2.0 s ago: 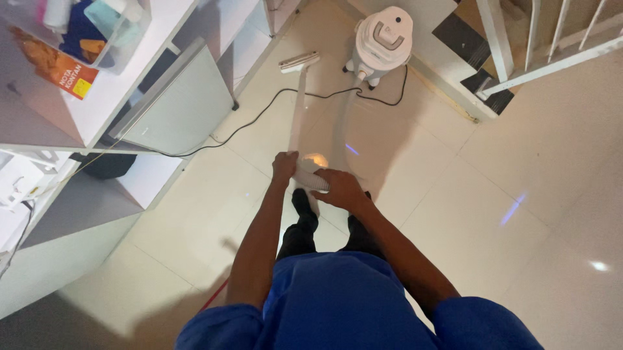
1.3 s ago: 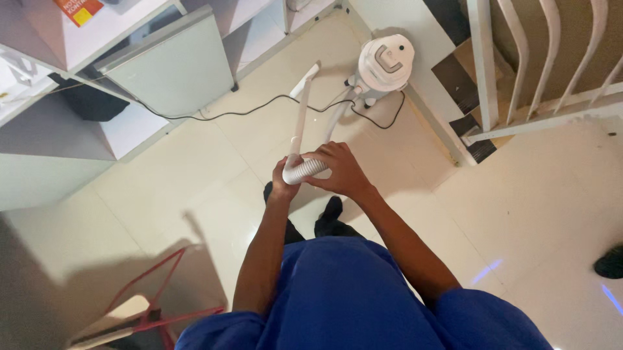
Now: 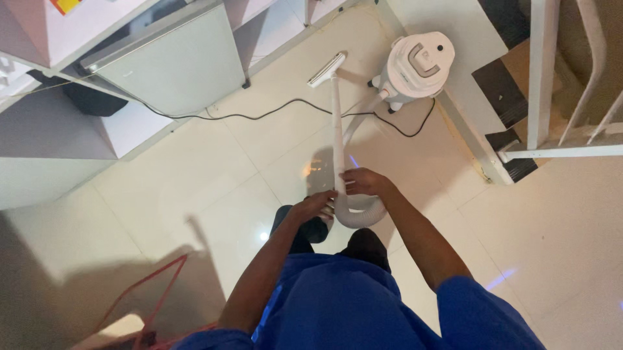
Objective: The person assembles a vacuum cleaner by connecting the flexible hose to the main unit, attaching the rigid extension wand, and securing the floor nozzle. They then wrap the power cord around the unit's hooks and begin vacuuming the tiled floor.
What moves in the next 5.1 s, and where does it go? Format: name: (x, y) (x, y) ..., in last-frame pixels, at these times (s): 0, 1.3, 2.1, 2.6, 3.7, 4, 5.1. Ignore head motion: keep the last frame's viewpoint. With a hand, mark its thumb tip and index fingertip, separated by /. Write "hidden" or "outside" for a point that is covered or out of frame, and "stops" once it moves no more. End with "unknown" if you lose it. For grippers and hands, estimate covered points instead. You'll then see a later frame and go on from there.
white vacuum wand with floor nozzle: (338, 136) (342, 124) (358, 144) (350, 133) (362, 153) stops
ribbed flexible vacuum hose: (370, 216) (382, 197) (351, 209) (366, 205) (396, 211) (377, 130) (373, 112)
left hand: (334, 197)/(339, 203) (353, 152)/(345, 152) (361, 172)/(359, 168) (354, 149)/(343, 137) (337, 115)/(314, 103) (338, 108)/(333, 100) (358, 150)/(339, 134)
right hand: (342, 176)/(338, 179) (356, 177)/(364, 166) (357, 152)/(359, 153) (365, 172)/(371, 161) (351, 129)/(347, 122) (354, 138)/(350, 133) (357, 140)/(358, 138)

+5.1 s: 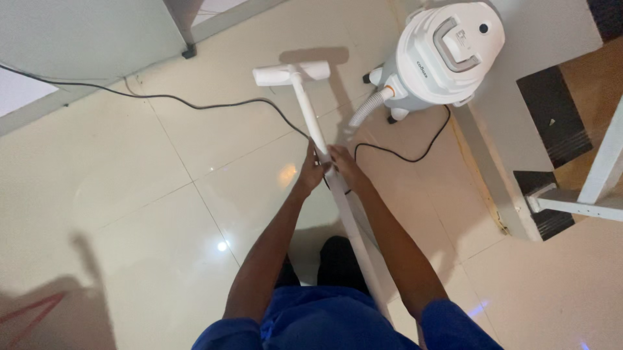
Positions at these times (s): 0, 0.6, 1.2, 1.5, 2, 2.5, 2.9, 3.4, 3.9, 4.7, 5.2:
white vacuum wand with floor nozzle: (333, 175) (339, 178) (326, 159) (323, 160) (330, 170) (312, 160) (293, 147) (285, 151) (289, 178) (311, 181) (320, 165)
ribbed flexible vacuum hose: (362, 115) (360, 128) (348, 135) (389, 225) (401, 280) (361, 258) (354, 243) (335, 247) (336, 266) (327, 290) (339, 310)
left hand: (330, 162)/(309, 135) (332, 176)/(322, 156) (334, 171)/(320, 154) (342, 169)/(311, 153) (323, 154)/(303, 144) (320, 162)/(297, 143) (307, 147)/(285, 134) (310, 215)/(281, 203) (306, 255)/(300, 236) (289, 317)/(285, 290) (309, 309)/(314, 299)
right hand: (331, 148)/(333, 146) (341, 182)/(337, 195) (332, 178)/(339, 180) (335, 190)/(344, 175) (344, 191)/(340, 194) (315, 188)/(330, 177) (309, 203)/(303, 211) (297, 198)/(294, 207) (305, 212)/(298, 213) (308, 218)/(301, 210) (317, 225)/(315, 212)

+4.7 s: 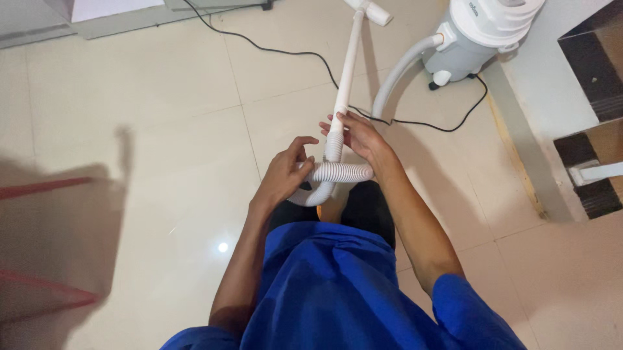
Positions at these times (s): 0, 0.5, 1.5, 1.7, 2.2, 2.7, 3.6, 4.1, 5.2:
white canister vacuum body: (484, 24) (484, 24) (484, 24) (484, 24) (484, 24) (470, 26) (480, 91) (485, 118) (495, 84)
white vacuum wand with floor nozzle: (347, 78) (355, 73) (349, 81) (348, 72) (357, 65) (360, 68) (357, 89) (352, 94) (343, 75)
ribbed flexible vacuum hose: (350, 172) (363, 157) (368, 182) (367, 186) (388, 160) (395, 160) (385, 181) (400, 185) (424, 112)
left hand: (317, 164)/(316, 143) (335, 158)/(342, 138) (355, 140)/(335, 110) (359, 143)/(347, 102) (366, 119)/(368, 80) (368, 113)/(361, 78) (360, 120)/(358, 89) (354, 126)/(353, 96) (343, 86)/(341, 83)
right hand: (339, 114)/(333, 113) (345, 132)/(343, 129) (343, 162)/(354, 152) (343, 171)/(351, 165) (428, 50)/(459, 13) (457, 48)/(483, 16) (451, 94)/(490, 84) (456, 116)/(490, 108) (423, 119)/(415, 107)

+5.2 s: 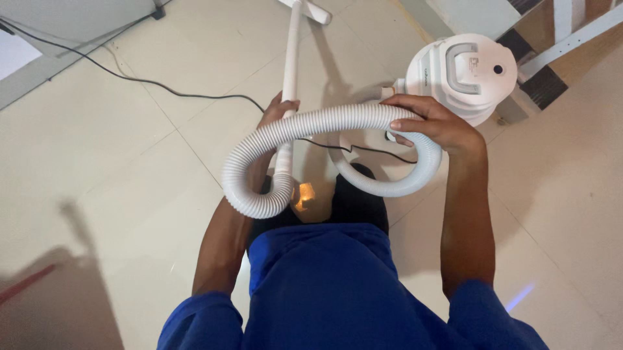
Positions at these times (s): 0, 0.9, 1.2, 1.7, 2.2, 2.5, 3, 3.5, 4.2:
white canister vacuum body: (460, 80) (460, 80) (460, 80) (460, 80) (460, 80) (450, 81) (436, 94) (422, 96) (415, 116)
white vacuum wand with floor nozzle: (289, 87) (285, 73) (279, 82) (283, 92) (285, 95) (287, 70) (312, 49) (296, 73) (293, 93)
ribbed flexible vacuum hose: (389, 119) (378, 74) (348, 73) (320, 113) (323, 130) (326, 124) (350, 98) (340, 118) (348, 138)
left hand: (294, 101)/(290, 94) (284, 74)/(287, 72) (283, 94)/(284, 95) (255, 106)/(277, 118) (302, 138)/(297, 137) (315, 133)/(306, 122) (350, 113)/(347, 81) (338, 140)/(333, 111) (342, 160)/(340, 133)
right hand: (391, 128)/(379, 114) (386, 94)/(374, 82) (336, 87)/(336, 61) (304, 125)/(303, 100) (375, 93)/(393, 62) (426, 109)/(453, 72) (400, 110)/(425, 73) (402, 120)/(418, 74) (399, 133)/(407, 97)

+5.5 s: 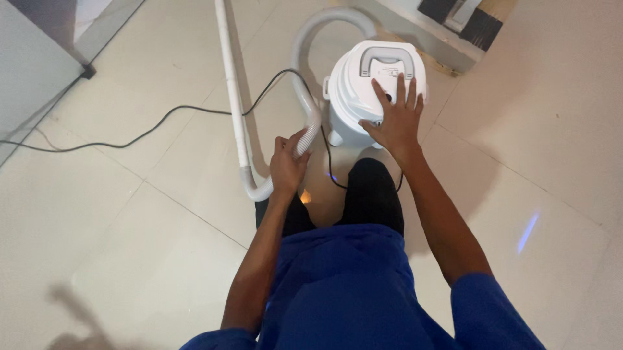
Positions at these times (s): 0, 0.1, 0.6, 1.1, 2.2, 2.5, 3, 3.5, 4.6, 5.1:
white vacuum wand with floor nozzle: (233, 83) (234, 84) (232, 93) (234, 69) (264, 85) (256, 75) (216, 59) (145, 5) outside outside
ribbed flexible vacuum hose: (312, 124) (317, 130) (312, 154) (325, 172) (305, 124) (300, 134) (252, 94) outside outside outside
left hand: (312, 155)/(305, 130) (312, 156)/(304, 132) (304, 164)/(287, 139) (255, 156)/(247, 148) (288, 146)/(278, 126) (290, 130)/(274, 108) (266, 133)/(247, 117) (221, 110)/(194, 89) outside outside
right hand: (362, 129)/(373, 83) (359, 131)/(376, 87) (313, 167)/(306, 145) (324, 185)/(329, 161) (297, 147)/(289, 155) (285, 163)/(287, 172) (239, 198)/(252, 165) (155, 191)/(197, 163) outside outside

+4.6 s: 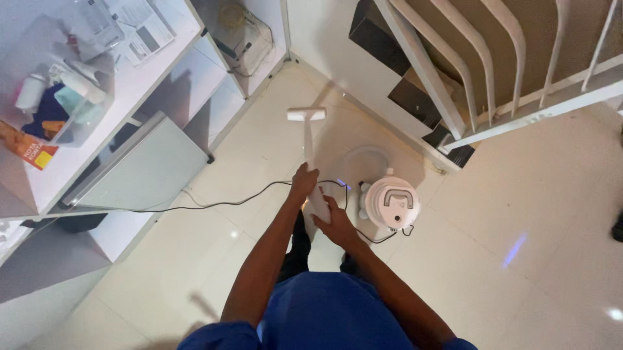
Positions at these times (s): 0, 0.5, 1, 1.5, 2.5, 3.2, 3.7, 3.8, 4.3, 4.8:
white vacuum wand with floor nozzle: (310, 151) (306, 157) (302, 164) (294, 133) (290, 133) (292, 164) (285, 137) (286, 133) (286, 133) (291, 170)
ribbed flexible vacuum hose: (336, 170) (335, 185) (338, 198) (333, 176) (326, 172) (327, 192) (325, 176) (325, 175) (325, 178) (318, 201)
left hand: (316, 170)/(305, 161) (314, 176)/(300, 166) (308, 182)/(296, 172) (302, 153)/(291, 146) (301, 149)/(290, 144) (301, 177)/(292, 171) (296, 154)/(286, 149) (297, 151)/(288, 146) (297, 155)/(286, 149) (306, 179)/(301, 176)
right hand: (312, 218)/(322, 198) (309, 228)/(316, 202) (310, 239)/(316, 203) (297, 202)/(306, 171) (307, 201)/(311, 173) (313, 230)/(311, 198) (304, 199)/(304, 172) (303, 194)/(303, 168) (303, 199)/(304, 172) (317, 231)/(313, 202)

